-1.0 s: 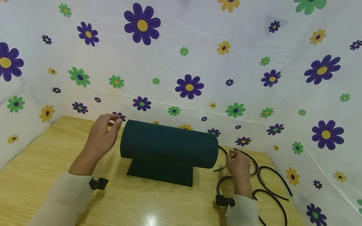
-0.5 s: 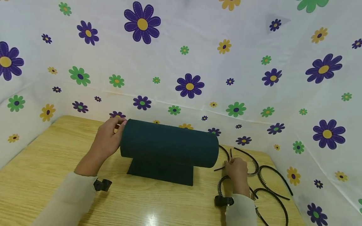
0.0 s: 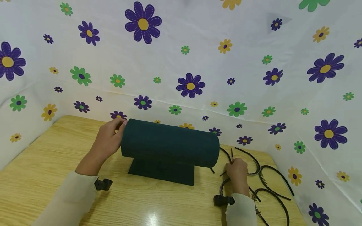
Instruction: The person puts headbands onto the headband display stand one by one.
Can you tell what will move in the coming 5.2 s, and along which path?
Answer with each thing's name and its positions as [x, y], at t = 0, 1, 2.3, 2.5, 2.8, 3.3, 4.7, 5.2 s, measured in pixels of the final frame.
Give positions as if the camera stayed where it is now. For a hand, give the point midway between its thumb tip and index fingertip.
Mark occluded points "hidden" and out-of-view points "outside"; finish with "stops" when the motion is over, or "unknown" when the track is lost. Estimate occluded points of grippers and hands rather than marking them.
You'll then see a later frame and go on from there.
rose-gold rhinestone headband: [226, 159] [229, 147] [221, 146] [221, 146] [217, 147] [209, 147] [163, 140] [149, 138]
left hand: [129, 122] [136, 122] stops
right hand: [229, 165] [233, 151] [220, 146] [220, 147] [215, 147] [206, 147] [162, 143] [148, 143]

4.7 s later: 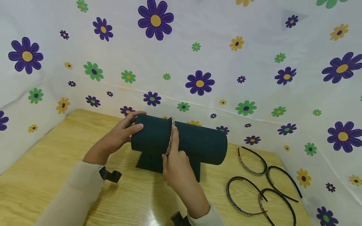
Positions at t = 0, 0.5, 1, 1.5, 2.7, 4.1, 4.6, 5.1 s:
rose-gold rhinestone headband: [171, 136] [157, 134] [152, 134] stops
blue rhinestone headband: [244, 196] [244, 196] [244, 196] [244, 196] [235, 188] [242, 149] [232, 142] [229, 145]
right hand: [170, 139] [157, 138] [158, 136] [228, 140] [241, 175] [248, 156] [236, 150] [229, 146]

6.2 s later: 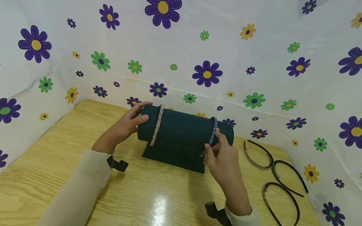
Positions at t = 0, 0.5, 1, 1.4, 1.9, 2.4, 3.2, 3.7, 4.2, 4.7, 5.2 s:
blue rhinestone headband: [213, 134] [198, 132] [183, 129] [174, 127] [166, 126] stops
champagne rhinestone headband: [281, 202] [281, 202] [281, 202] [281, 202] [281, 202] [281, 202] [281, 202] [264, 189] [259, 185] [257, 179] [261, 173]
right hand: [210, 136] [196, 136] [183, 135] [173, 134] [169, 134] [223, 127] unknown

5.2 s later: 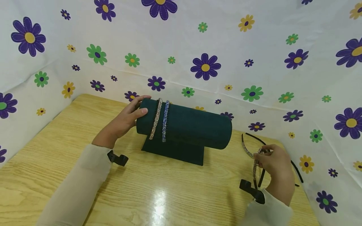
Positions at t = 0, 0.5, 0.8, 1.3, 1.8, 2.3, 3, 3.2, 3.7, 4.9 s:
champagne rhinestone headband: [259, 164] [251, 145] [242, 133] [232, 131] [229, 130] [224, 128] [224, 128] [222, 128] [208, 126] [178, 120]
right hand: [257, 150] [255, 138] [246, 131] [232, 128] [228, 128] [225, 128] [225, 125] [224, 124] [210, 124] [179, 122]

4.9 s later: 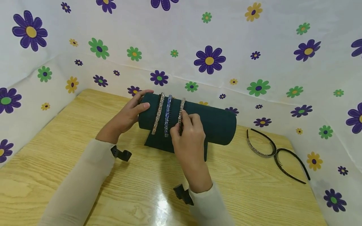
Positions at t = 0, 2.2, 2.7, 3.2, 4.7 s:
dark rhinestone headband: [291, 165] [291, 165] [290, 164] [290, 164] [236, 114]

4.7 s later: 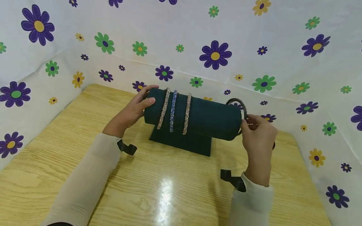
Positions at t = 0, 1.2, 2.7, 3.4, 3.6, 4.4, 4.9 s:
dark rhinestone headband: [240, 110] [226, 114] [198, 115] stops
silver-trimmed black headband: [273, 145] [273, 145] [273, 145] [273, 145] [273, 145] [257, 135] [255, 133]
right hand: [244, 117] [224, 119] [236, 113] [251, 132] [249, 136] [255, 142] [260, 135]

